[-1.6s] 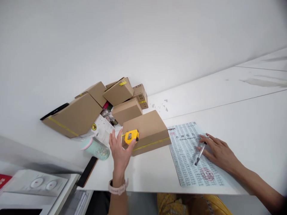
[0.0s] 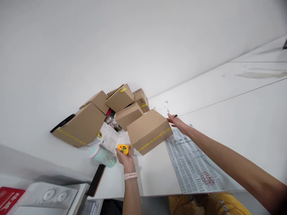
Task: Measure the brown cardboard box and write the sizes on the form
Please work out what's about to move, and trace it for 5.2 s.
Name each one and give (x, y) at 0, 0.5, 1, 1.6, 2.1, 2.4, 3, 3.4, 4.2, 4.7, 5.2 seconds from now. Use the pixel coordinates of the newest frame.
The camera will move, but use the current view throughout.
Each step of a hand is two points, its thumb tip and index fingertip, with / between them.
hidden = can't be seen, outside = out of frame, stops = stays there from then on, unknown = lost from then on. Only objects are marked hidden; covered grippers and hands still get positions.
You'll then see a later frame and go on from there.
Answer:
brown cardboard box with yellow tape stripe: (150, 131) (176, 121) (181, 123) (175, 126) stops
yellow tape measure: (123, 149) (143, 134) (154, 145) (163, 163) (188, 173) (194, 181) (188, 176) (146, 139) (138, 128) (141, 128) (142, 132)
black and clear pen: (174, 116) (222, 126) (228, 138) (217, 153) (200, 153) stops
left hand: (116, 145)/(119, 148) (137, 130)/(139, 130) (147, 142)/(150, 141) (155, 154)/(161, 154) (175, 157)/(185, 159) (202, 184)/(193, 170) (200, 189)/(182, 159) (150, 139)/(147, 136) (139, 122)/(139, 124) (142, 121)/(142, 126) (142, 124)/(143, 129)
right hand: (167, 113)/(168, 119) (202, 115)/(207, 118) (213, 129)/(211, 131) (221, 145)/(216, 145) (203, 156)/(197, 160) (194, 170)/(198, 176) (193, 167)/(198, 175) (207, 107)/(207, 116) (189, 107)/(194, 110) (184, 107)/(190, 108) (182, 108)/(185, 109)

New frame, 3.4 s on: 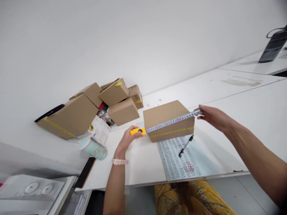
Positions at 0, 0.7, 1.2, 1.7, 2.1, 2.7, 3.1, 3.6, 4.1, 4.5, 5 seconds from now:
yellow tape measure: (138, 132) (131, 122) (134, 123) (135, 126) (133, 129) (134, 127) (135, 129) (177, 158) (170, 146) (174, 146) (176, 145)
left hand: (142, 132)/(140, 130) (133, 116)/(132, 119) (135, 116)/(135, 120) (135, 118)/(136, 124) (133, 122)/(134, 126) (133, 121)/(135, 124) (136, 124)/(135, 125) (172, 149)/(174, 147) (168, 133)/(169, 137) (172, 133)/(172, 137) (173, 132)/(174, 137)
right hand: (195, 106)/(194, 113) (180, 106)/(184, 109) (175, 105)/(180, 106) (173, 106)/(176, 107) (173, 107)/(177, 107) (173, 107)/(178, 108) (175, 104)/(179, 105) (169, 102)/(169, 104) (168, 109)/(165, 108) (158, 106)/(155, 106) (158, 108)/(155, 108)

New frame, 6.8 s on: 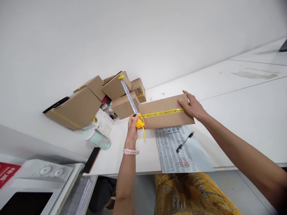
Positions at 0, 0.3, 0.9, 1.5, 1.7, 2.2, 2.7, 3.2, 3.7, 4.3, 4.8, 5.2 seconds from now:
yellow tape measure: (139, 121) (151, 133) (176, 153) (178, 155) (178, 155) (156, 158) (145, 139) (146, 144) (176, 165) (155, 109) stops
black and clear pen: (185, 142) (185, 142) (185, 142) (185, 142) (185, 142) (185, 142) (185, 142) (185, 142) (185, 142) (185, 142) (197, 123) (179, 111)
left hand: (139, 115)/(138, 115) (155, 129)/(151, 124) (180, 150)/(175, 144) (182, 150)/(176, 145) (182, 150)/(177, 145) (157, 157)/(151, 143) (145, 136)/(143, 131) (153, 145)/(147, 135) (186, 182)/(172, 145) (159, 114)/(155, 104) (171, 129)/(173, 125) (185, 145)/(186, 138)
right hand: (178, 100)/(182, 92) (181, 93)/(180, 93) (182, 93)/(179, 94) (172, 98)/(161, 97) (170, 99)/(160, 97) (181, 99)/(175, 91) (187, 110)/(183, 102) (197, 107)/(196, 100) (216, 119)/(207, 123) (194, 133)/(188, 133) (198, 131)/(201, 133) (184, 127)/(189, 130)

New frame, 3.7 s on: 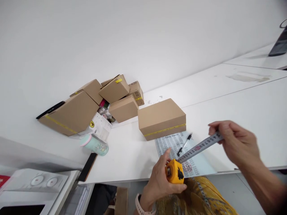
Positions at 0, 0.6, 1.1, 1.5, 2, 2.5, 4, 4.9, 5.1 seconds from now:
yellow tape measure: (175, 172) (153, 114) stops
black and clear pen: (184, 145) (184, 145) (194, 131) (175, 116) (168, 116) (165, 115) (167, 117) stops
left hand: (186, 191)/(170, 151) (157, 119)/(153, 109) (169, 134)/(172, 130) (184, 150)/(184, 142) stops
right hand: (213, 124)/(204, 128) (193, 137)/(186, 137) (197, 135)/(200, 137) (182, 131)/(187, 134) stops

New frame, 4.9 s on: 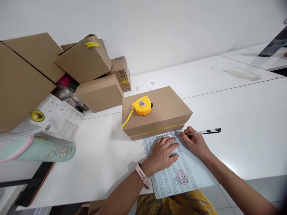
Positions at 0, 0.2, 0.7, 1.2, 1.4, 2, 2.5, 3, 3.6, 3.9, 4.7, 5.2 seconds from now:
black and clear pen: (201, 132) (200, 132) (202, 131) (201, 133) (201, 132) (200, 133) (200, 132) (201, 133) (201, 132) (202, 132) (201, 132) (208, 134)

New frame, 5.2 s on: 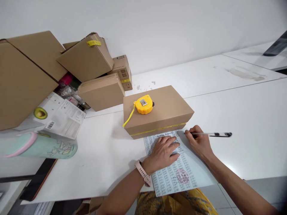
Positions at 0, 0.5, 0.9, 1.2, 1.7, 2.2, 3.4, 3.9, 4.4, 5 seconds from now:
yellow tape measure: (144, 105) (144, 105) (153, 107) (161, 110) (113, 108) (108, 113) (159, 194) (172, 153) (173, 152) (139, 167)
black and clear pen: (209, 134) (187, 147) stops
left hand: (179, 155)/(181, 146) (158, 127)/(160, 120) (155, 101)/(150, 98) (163, 101)/(161, 102) (109, 99)/(113, 103) (107, 108)/(109, 108) outside/(163, 185) (179, 151)/(174, 145) (178, 148)/(175, 144) (148, 181)/(136, 151)
right hand: (184, 130)/(190, 135) (195, 137)/(188, 128) (215, 130)/(208, 123) (199, 97)/(180, 116) (186, 76)/(183, 90) (174, 91)/(179, 98) (167, 83)/(177, 88) (155, 84)/(149, 86) (149, 89)/(147, 94) (194, 78)/(180, 81)

